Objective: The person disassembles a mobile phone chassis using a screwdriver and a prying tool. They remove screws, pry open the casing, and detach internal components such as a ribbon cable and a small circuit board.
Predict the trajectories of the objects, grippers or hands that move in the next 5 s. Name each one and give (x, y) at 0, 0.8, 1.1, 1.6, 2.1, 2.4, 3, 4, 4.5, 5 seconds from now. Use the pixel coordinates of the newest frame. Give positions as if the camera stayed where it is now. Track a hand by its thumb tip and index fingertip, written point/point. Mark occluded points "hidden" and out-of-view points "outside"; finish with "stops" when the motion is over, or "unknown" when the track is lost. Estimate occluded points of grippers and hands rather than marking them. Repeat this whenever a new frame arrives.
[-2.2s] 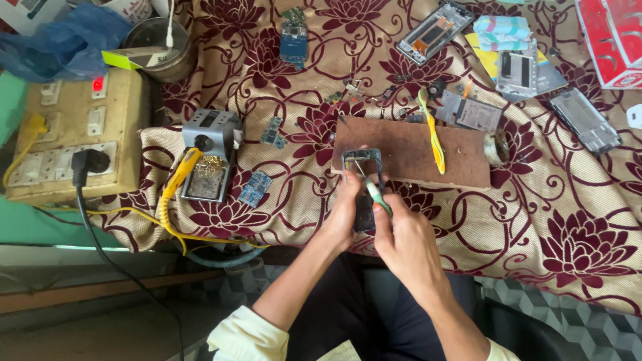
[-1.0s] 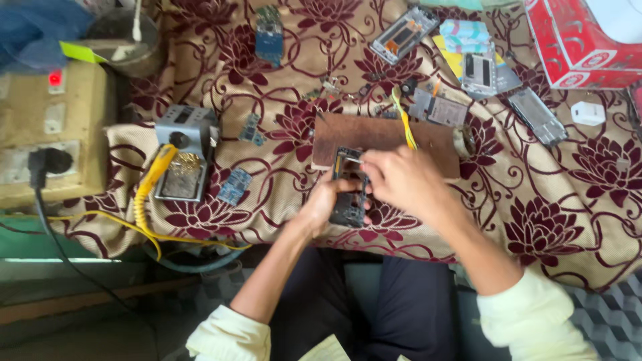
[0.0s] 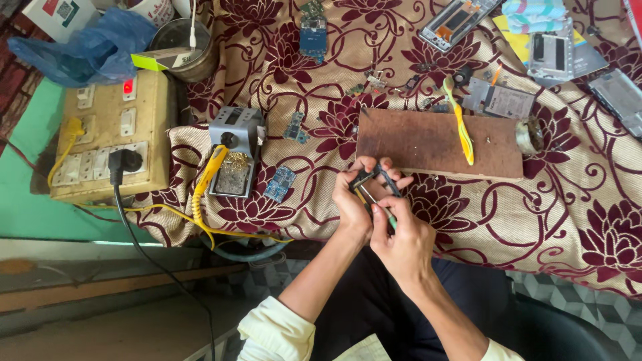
dark gray phone midframe: (384, 201) (379, 208) (379, 209) (380, 210) (380, 212) (388, 214) (395, 220) (420, 212) (392, 150) (403, 148)
green and white screwdriver: (385, 213) (392, 227) (377, 212) (377, 210) (372, 213) (388, 213) (401, 217) (408, 218) (481, 217) (432, 171)
left hand: (357, 172)/(368, 173) (323, 156)/(362, 167) (326, 154)/(372, 168) (331, 154)/(375, 170) (352, 157)/(383, 169) (389, 218)/(414, 163) (393, 212)/(418, 180) (408, 190)/(404, 172) (404, 176)/(377, 151) (397, 188)/(368, 144)
right hand: (375, 205)/(383, 201) (395, 240)/(391, 240) (384, 232)/(384, 209) (382, 235)/(380, 210) (387, 227)/(377, 232) (403, 223)/(394, 235) (408, 220)/(398, 223) (414, 238)/(412, 216) (472, 220)/(480, 209) (429, 174)/(427, 163)

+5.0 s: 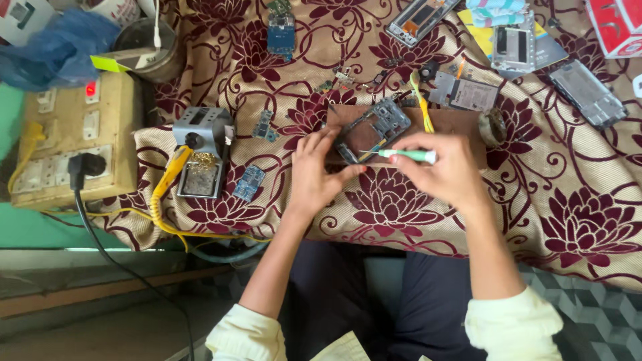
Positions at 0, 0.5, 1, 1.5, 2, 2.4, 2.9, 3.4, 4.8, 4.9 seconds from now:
dark gray phone midframe: (372, 131) (377, 133) (376, 136) (377, 136) (375, 138) (376, 141) (376, 141) (380, 144) (383, 127) (382, 131)
green and white screwdriver: (399, 154) (388, 143) (386, 147) (387, 148) (385, 148) (389, 154) (389, 156) (385, 172) stops
left hand: (367, 172)/(338, 128) (362, 171)/(343, 129) (361, 173)/(341, 128) (362, 173)/(342, 129) (360, 175)/(342, 130) (358, 183)/(342, 131) (357, 183)/(341, 133) (356, 178)/(343, 135) (363, 167)/(343, 135) (360, 168)/(343, 137)
right hand: (396, 158)/(394, 146) (385, 143)/(383, 138) (381, 148)/(378, 144) (382, 150)/(379, 145) (382, 149)/(379, 143) (388, 155)/(383, 151) (387, 155)/(382, 152) (386, 171)/(382, 164) (379, 165)/(386, 164) (384, 167)/(392, 161)

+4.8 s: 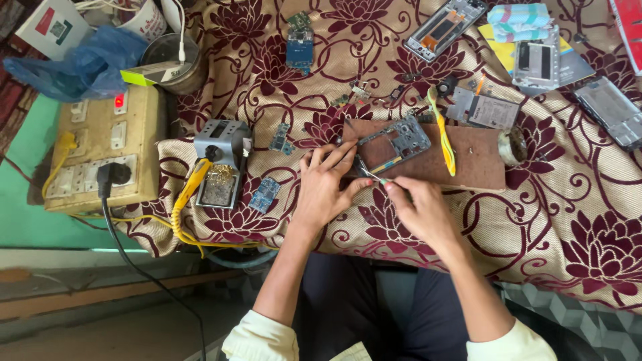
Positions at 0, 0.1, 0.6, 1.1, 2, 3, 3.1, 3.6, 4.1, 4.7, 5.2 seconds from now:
dark gray phone midframe: (392, 146) (391, 150) (392, 152) (390, 156) (394, 151) (391, 155) (392, 153) (394, 155) (389, 158) (389, 158) (381, 157)
green and white screwdriver: (390, 186) (393, 188) (392, 180) (385, 187) (391, 183) (376, 187) (376, 186) (378, 185) (375, 180) stops
left hand: (371, 186)/(352, 154) (368, 187)/(352, 154) (367, 187)/(354, 152) (369, 191)/(353, 154) (371, 185)/(354, 146) (369, 185)/(354, 149) (369, 183)/(355, 147) (363, 179)/(358, 148) (358, 174)/(353, 146) (360, 171)/(366, 137) (354, 196)/(346, 146)
right hand: (387, 184)/(395, 183) (392, 186)/(401, 180) (393, 183)/(398, 182) (384, 181)/(390, 194) (392, 184)/(390, 181) (373, 191)/(383, 193) (372, 190)/(383, 191) (369, 192)/(391, 191) (385, 197)/(391, 177) (383, 196)/(385, 192) (370, 187)/(387, 186)

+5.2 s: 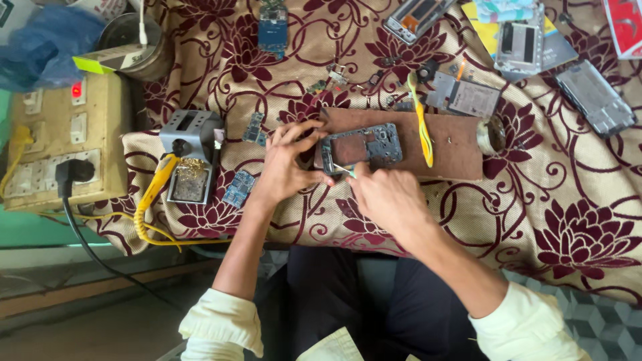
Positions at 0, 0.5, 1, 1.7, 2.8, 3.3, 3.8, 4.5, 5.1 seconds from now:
dark gray phone midframe: (361, 148) (346, 157) (323, 167) (319, 177) (320, 179) (323, 181) (312, 180) (322, 185) (330, 182)
green and white screwdriver: (353, 174) (355, 184) (331, 183) (305, 184) (309, 200) (306, 198) (301, 205) (316, 203) (325, 203)
left hand: (334, 190)/(324, 138) (335, 191)/(327, 136) (270, 135)/(316, 126) (279, 144)/(308, 141) (273, 143)/(299, 146) (288, 152)/(299, 152) (256, 146)/(294, 131) (292, 150)/(290, 163) (290, 149)/(300, 161)
right hand: (350, 180)/(367, 179) (356, 186)/(357, 203) (327, 191)/(326, 170) (306, 189)/(308, 176) (324, 226)/(319, 203) (305, 216)/(315, 197) (306, 222)/(314, 209) (311, 216)/(329, 215) (320, 213)/(336, 222)

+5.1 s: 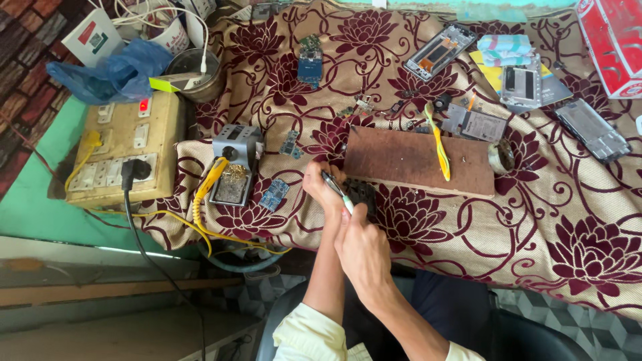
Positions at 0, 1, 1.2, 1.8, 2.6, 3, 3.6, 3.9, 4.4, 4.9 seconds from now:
dark gray phone midframe: (350, 193) (344, 192) (344, 193) (348, 195) (350, 203) (357, 201) (390, 117) (412, 84) (429, 68) (429, 63)
green and white screwdriver: (348, 204) (340, 211) (340, 213) (342, 210) (343, 216) (344, 225) (413, 97) (451, 91) (435, 102) (448, 102)
left hand: (318, 162)/(325, 173) (317, 171)/(327, 147) (308, 163)/(314, 177) (319, 159)/(318, 173) (311, 159)/(320, 172) (291, 169)/(332, 170) (337, 54)/(390, 73) (390, 82)/(391, 75) (391, 83)/(404, 78) (391, 84)/(403, 77)
right hand: (344, 211)/(357, 221) (341, 217)/(349, 220) (340, 218)/(347, 218) (338, 215)/(348, 222) (339, 224)/(350, 232) (348, 232)/(351, 235) (393, 106)/(402, 99) (438, 87)/(440, 77) (439, 96)/(434, 85) (450, 83)/(445, 70)

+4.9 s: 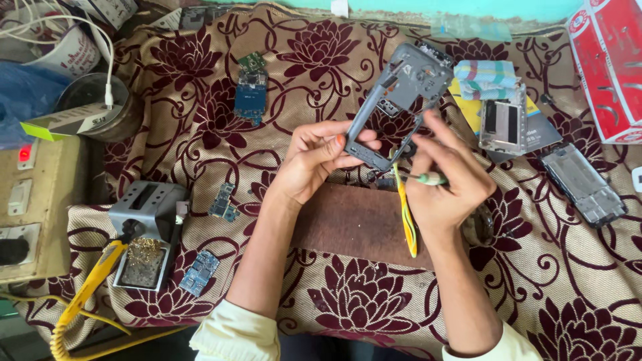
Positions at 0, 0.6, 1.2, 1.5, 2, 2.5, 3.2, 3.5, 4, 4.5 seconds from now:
dark gray phone midframe: (399, 107) (366, 97) (339, 128) (357, 169) (352, 169) (351, 173) (352, 174) (351, 172) (352, 170) (359, 164)
green and white screwdriver: (423, 178) (419, 143) (421, 171) (415, 186) (395, 203) (392, 207) (395, 221) (380, 219) (396, 210) (402, 180)
left hand: (343, 136)/(362, 123) (321, 125)/(337, 110) (346, 164)/(336, 154) (355, 178)/(352, 178) (357, 194)/(338, 185) (357, 193)/(335, 183) (355, 194)/(333, 182) (359, 194)/(336, 176) (357, 193)/(341, 171) (343, 195)/(357, 152)
right hand: (428, 146)/(421, 132) (399, 149)/(400, 128) (424, 183)/(419, 160) (426, 173)/(417, 176) (397, 190)/(400, 197) (390, 199)/(393, 202) (392, 229)/(396, 219) (386, 242)/(393, 234) (390, 215)/(388, 216) (384, 194)/(395, 202)

